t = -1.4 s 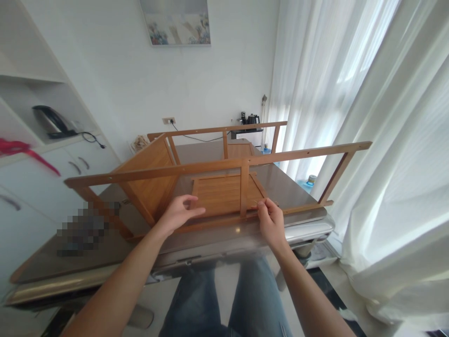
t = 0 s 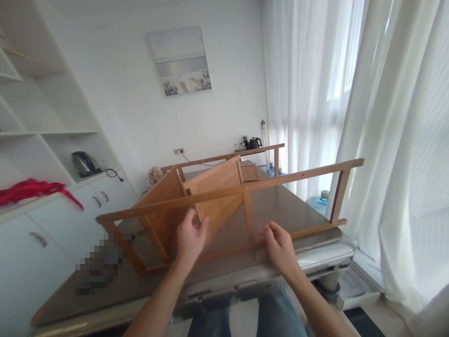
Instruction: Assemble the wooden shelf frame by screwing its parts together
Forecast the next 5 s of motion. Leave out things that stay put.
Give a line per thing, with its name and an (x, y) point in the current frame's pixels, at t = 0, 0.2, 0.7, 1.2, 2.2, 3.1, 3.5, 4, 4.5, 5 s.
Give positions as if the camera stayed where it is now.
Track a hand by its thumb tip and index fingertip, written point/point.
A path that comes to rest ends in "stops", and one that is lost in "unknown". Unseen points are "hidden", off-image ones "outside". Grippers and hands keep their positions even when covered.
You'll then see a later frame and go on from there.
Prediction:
wooden shelf frame: (246, 194) (246, 194) (246, 194) (246, 194) (245, 197) (234, 170) (227, 151) (224, 133) stops
wooden shelf panel: (217, 192) (216, 190) (230, 185) (235, 180) (238, 181) (233, 183) (229, 173) (226, 159) stops
small metal screw: hidden hidden hidden hidden hidden (269, 243) (254, 223) (244, 202) stops
left hand: (207, 218)/(202, 220) (213, 219)/(208, 223) (242, 219)/(237, 219) (246, 220)/(246, 217) (259, 234)/(251, 219) (254, 212)/(248, 200) (250, 193)/(247, 186) (248, 170)/(245, 173) stops
right hand: (263, 224)/(265, 237) (256, 220)/(260, 232) (254, 211)/(261, 221) (254, 211)/(261, 221) (257, 218)/(261, 228) (281, 241)/(280, 261) (262, 225)/(261, 243) (249, 212)/(251, 230) stops

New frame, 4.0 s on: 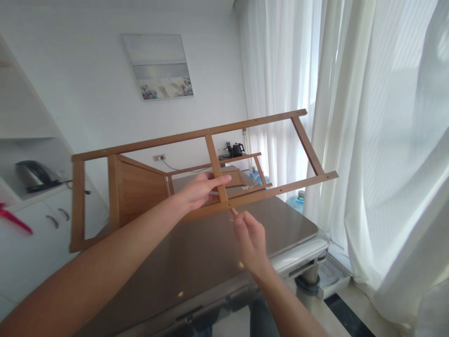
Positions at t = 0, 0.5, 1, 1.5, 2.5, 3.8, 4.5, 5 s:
right hand: (237, 218)/(240, 236) (236, 219)/(241, 236) (238, 219)/(242, 236) (239, 221)/(240, 238) (239, 213)/(240, 225) (234, 212)/(239, 221) (237, 220)/(234, 216) (239, 220)/(240, 222)

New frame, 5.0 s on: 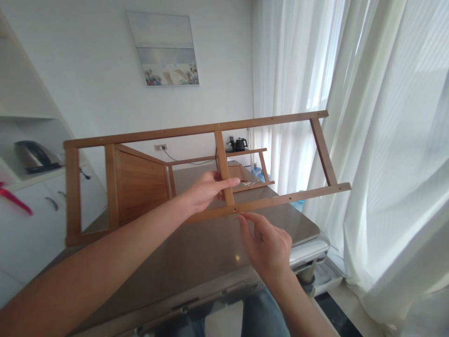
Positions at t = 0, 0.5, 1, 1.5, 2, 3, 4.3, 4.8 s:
right hand: (243, 217)/(243, 219) (241, 225)/(243, 228) (241, 214)/(243, 216) (241, 214)/(241, 214) (238, 213)/(237, 214) (238, 220)/(242, 216) (247, 289)/(233, 286) unknown

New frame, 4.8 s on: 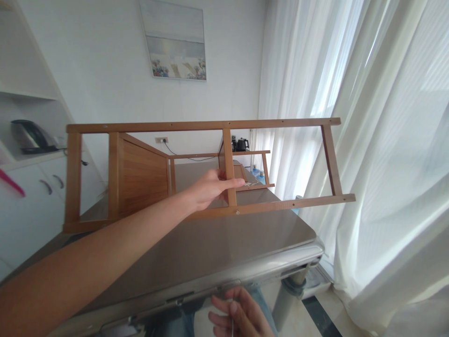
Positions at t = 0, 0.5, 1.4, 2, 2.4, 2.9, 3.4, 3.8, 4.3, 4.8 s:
wooden shelf frame: (227, 135) (227, 136) (228, 136) (231, 139) (232, 140) (233, 140) (231, 141) (241, 150) (243, 159) (238, 195)
wooden shelf panel: (222, 158) (221, 160) (222, 161) (222, 162) (223, 164) (224, 165) (221, 166) (226, 172) (228, 180) (225, 184)
small metal screw: (237, 213) (237, 213) (237, 213) (239, 217) (239, 216) (239, 217) (238, 218) (245, 227) (243, 235) hidden
metal hex key: hidden (229, 331) (246, 220) (244, 222) (243, 221) (242, 222) (241, 223) (249, 232) (248, 241) hidden
left hand: (249, 181)/(243, 178) (249, 182)/(244, 179) (249, 183)/(243, 180) (252, 184)/(245, 185) (253, 185)/(246, 185) (253, 185)/(246, 186) (253, 186)/(244, 188) (258, 201)/(244, 198) (254, 210)/(240, 199) (243, 234)/(232, 220)

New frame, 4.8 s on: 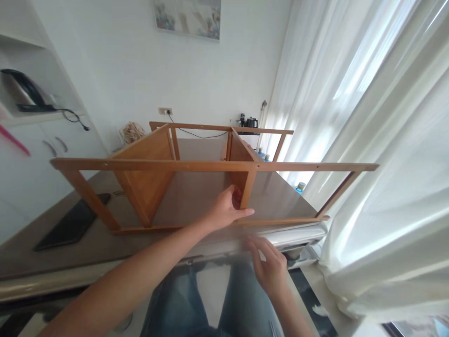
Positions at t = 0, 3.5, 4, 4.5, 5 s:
wooden shelf panel: (239, 160) (260, 191) stops
metal hex key: hidden (244, 234) (245, 237) (243, 247) hidden
left hand: (254, 211)/(243, 198) (253, 239)/(252, 241) (255, 240)/(250, 245) (242, 250)/(240, 259) (238, 221)/(234, 210)
right hand: (253, 243)/(244, 239) (259, 266)/(248, 269) (254, 248)/(248, 256) (251, 244)/(246, 253) (251, 243)/(245, 253)

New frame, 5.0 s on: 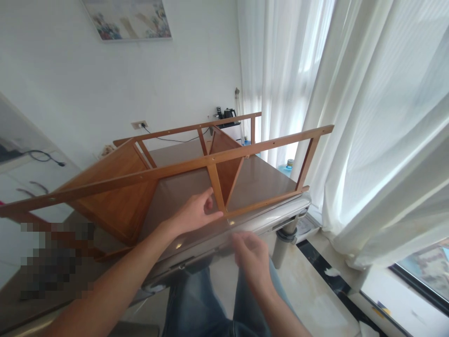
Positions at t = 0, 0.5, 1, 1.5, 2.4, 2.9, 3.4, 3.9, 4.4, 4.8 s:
wooden shelf panel: (227, 165) (227, 165) (227, 165) (227, 165) (241, 176) (228, 176) (200, 156) (190, 176) (190, 172) (194, 169)
left hand: (222, 214)/(217, 205) (227, 221)/(224, 201) (222, 222)/(222, 207) (209, 212)/(215, 208) (276, 186)/(273, 186) (254, 176)/(253, 162) (219, 172)/(209, 147) (207, 193)/(190, 177) (205, 196)/(183, 174) (202, 198)/(205, 195)

